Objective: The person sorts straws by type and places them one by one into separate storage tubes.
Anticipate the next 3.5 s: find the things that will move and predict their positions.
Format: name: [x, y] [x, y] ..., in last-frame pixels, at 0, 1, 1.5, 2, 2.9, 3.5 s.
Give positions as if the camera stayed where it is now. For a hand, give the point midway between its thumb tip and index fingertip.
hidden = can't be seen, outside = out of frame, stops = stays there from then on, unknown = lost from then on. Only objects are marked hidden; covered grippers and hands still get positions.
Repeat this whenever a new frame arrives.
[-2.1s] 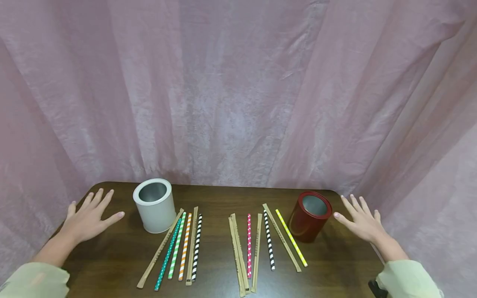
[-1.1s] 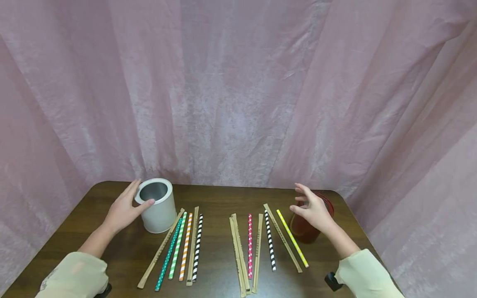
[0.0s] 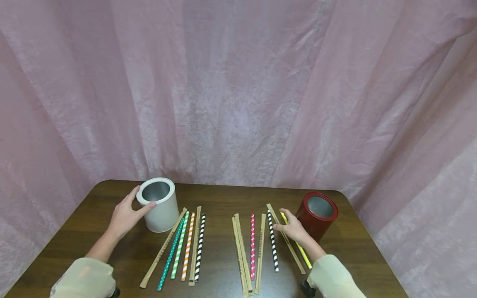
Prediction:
yellow straw: [296, 240] [292, 244] [295, 254] [297, 265] [284, 246] [261, 216]
right hand: [274, 216] [277, 224] [279, 234] [280, 243] [273, 220] [259, 194]

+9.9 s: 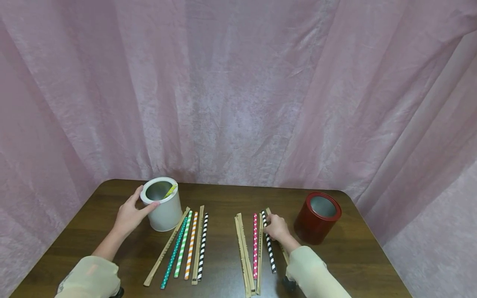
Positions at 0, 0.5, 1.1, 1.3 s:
black and white striped straw: [268, 242] [269, 238] [265, 221] [264, 217]
right hand: [263, 225] [263, 220] [261, 205] [261, 202]

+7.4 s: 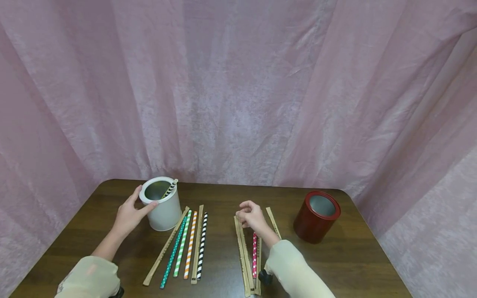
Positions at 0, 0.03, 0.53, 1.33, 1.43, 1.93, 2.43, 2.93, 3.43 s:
pink straw with white dots: [254, 246] [254, 246] [254, 246] [249, 244] [248, 244] [246, 245] [252, 245] [253, 236] [249, 223]
right hand: [236, 210] [237, 210] [249, 218] [245, 222] [243, 222] [239, 223] [243, 225] [246, 216] [245, 204]

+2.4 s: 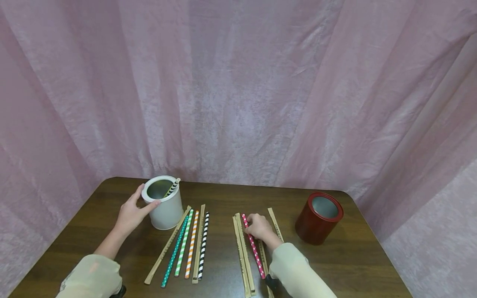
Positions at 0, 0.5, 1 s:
pink straw with white dots: [253, 246] [255, 237] [251, 224]
right hand: [244, 226] [247, 216] [247, 204]

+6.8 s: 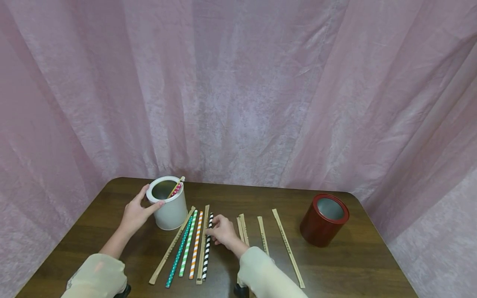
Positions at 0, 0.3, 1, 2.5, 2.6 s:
black and white striped straw: [207, 247] [208, 247] [219, 249] [219, 233] [219, 229]

